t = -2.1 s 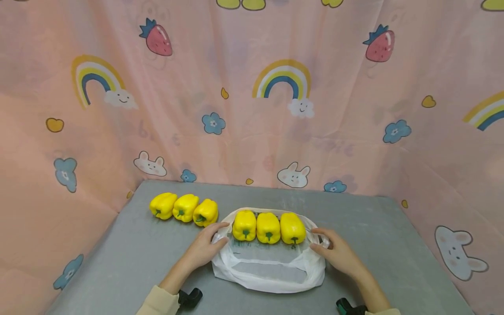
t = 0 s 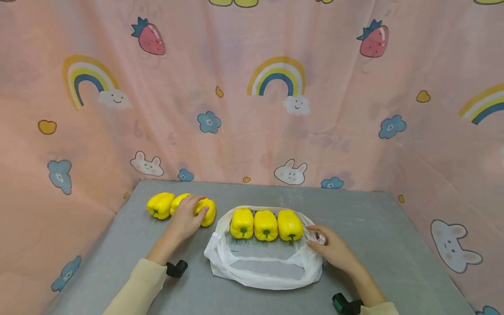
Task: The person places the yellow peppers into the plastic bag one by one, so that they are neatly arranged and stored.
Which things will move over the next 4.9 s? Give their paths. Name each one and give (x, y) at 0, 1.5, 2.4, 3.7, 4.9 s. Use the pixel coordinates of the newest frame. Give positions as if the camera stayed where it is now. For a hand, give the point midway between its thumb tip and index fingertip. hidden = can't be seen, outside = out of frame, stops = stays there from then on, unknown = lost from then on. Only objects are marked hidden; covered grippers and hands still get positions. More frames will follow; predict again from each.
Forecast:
yellow bell pepper: (205, 212) (208, 213) (209, 213) (221, 209) (253, 223)
left hand: (215, 203) (221, 208) (223, 208) (233, 203) (265, 218)

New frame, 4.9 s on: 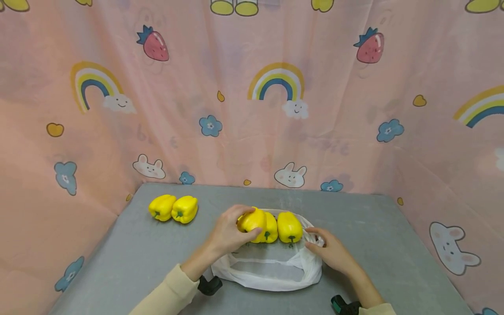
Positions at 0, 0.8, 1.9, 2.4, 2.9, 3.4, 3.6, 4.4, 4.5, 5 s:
yellow bell pepper: (253, 224) (276, 245) (287, 258) (287, 259) (291, 259) stops
left hand: (265, 219) (289, 238) (300, 251) (298, 250) (300, 249) (299, 251) (293, 249) (267, 232) (263, 229) (243, 214)

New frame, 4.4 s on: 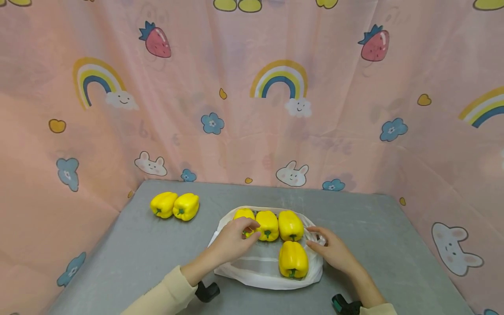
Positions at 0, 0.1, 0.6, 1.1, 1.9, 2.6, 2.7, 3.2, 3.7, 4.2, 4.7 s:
left hand: (268, 230) (264, 228) (244, 212) (228, 203) (204, 191) (196, 193) (196, 194) (196, 198) (205, 202) stops

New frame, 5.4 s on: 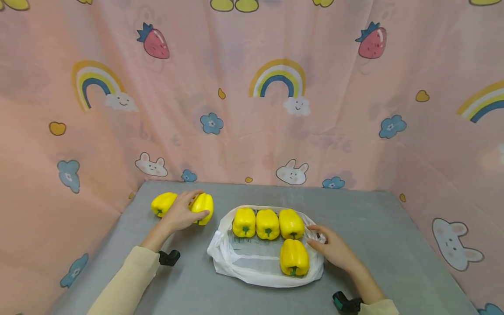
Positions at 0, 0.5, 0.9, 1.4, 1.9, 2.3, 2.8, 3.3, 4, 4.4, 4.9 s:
yellow bell pepper: (202, 208) (208, 209) (213, 208) (222, 210) (234, 216) (242, 224) (247, 232) (255, 241) (263, 252) (267, 255) (268, 254)
left hand: (214, 201) (220, 202) (225, 202) (235, 203) (246, 210) (252, 218) (259, 225) (266, 232) (275, 240) stops

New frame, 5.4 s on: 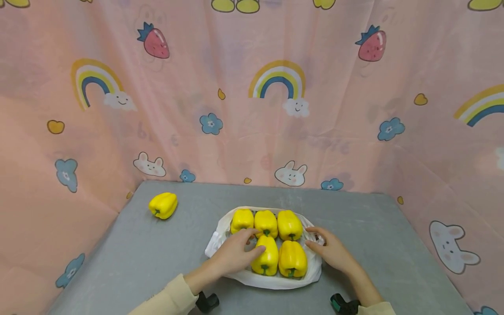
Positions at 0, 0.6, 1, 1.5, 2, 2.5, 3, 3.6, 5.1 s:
left hand: (270, 238) (259, 232) (248, 225) (234, 214) (219, 202) (201, 190) (189, 182) (171, 182) (173, 197)

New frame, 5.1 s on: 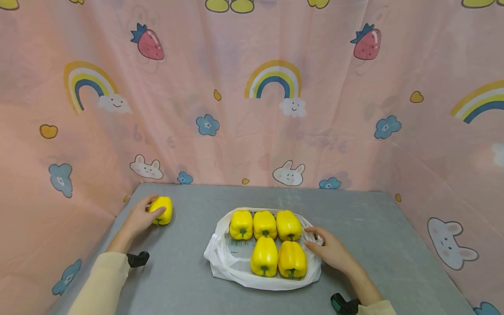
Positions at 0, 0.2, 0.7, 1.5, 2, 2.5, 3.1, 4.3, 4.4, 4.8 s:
yellow bell pepper: (161, 210) (161, 211) (162, 212) (175, 212) (181, 211) (190, 211) (197, 210) (216, 215) (218, 217) (224, 224)
left hand: (171, 200) (171, 201) (173, 202) (184, 203) (192, 202) (199, 203) (206, 203) (227, 209) (229, 211) (235, 216)

